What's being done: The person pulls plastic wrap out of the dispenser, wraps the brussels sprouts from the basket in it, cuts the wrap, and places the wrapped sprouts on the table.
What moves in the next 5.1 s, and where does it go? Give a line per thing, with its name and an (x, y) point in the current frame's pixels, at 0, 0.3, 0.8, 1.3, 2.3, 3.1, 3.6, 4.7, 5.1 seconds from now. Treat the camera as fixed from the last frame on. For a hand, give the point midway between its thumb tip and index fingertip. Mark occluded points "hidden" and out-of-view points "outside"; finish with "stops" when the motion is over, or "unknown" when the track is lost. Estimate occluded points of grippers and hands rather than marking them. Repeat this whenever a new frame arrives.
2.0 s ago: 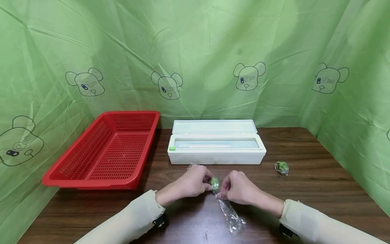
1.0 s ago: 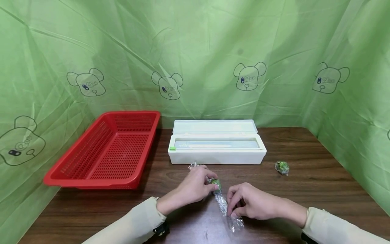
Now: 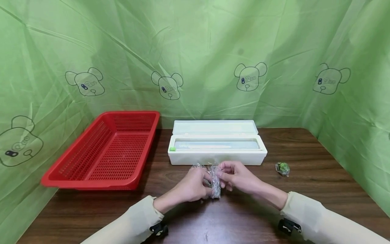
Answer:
left hand: (214, 194) (214, 194) (208, 184) (215, 196) (215, 197) (214, 189) (209, 183) (209, 198) (212, 196)
right hand: (216, 178) (214, 180) (210, 182) (211, 182) (210, 177) (214, 171) (217, 181) (217, 198) (217, 200)

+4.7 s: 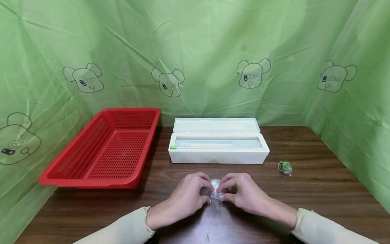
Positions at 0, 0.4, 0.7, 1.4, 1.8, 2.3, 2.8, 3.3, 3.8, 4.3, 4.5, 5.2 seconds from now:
left hand: (211, 197) (213, 195) (214, 195) (209, 184) (215, 187) (215, 186) (214, 187) (214, 185) (215, 187) (215, 187) (213, 184) (211, 184)
right hand: (218, 197) (219, 199) (218, 197) (218, 193) (220, 191) (217, 184) (214, 187) (212, 185) (213, 186) (215, 187) stops

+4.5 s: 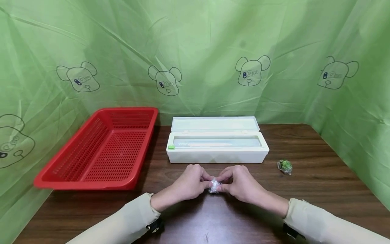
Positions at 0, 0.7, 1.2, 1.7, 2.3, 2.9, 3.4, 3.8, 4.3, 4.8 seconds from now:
left hand: (213, 185) (210, 184) (210, 183) (211, 185) (213, 186) (212, 188) (212, 188) (206, 177) (194, 172) (189, 169)
right hand: (214, 187) (217, 185) (217, 183) (216, 183) (213, 186) (212, 189) (212, 188) (222, 183) (257, 171) (285, 165)

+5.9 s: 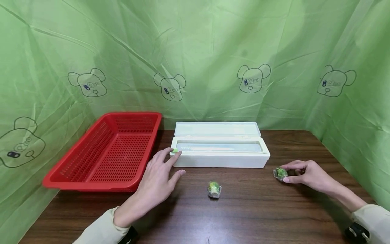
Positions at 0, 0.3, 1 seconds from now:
dark green brussels sprout in plastic wrap: (280, 174) (270, 178) hidden
right hand: (283, 174) (273, 180) unknown

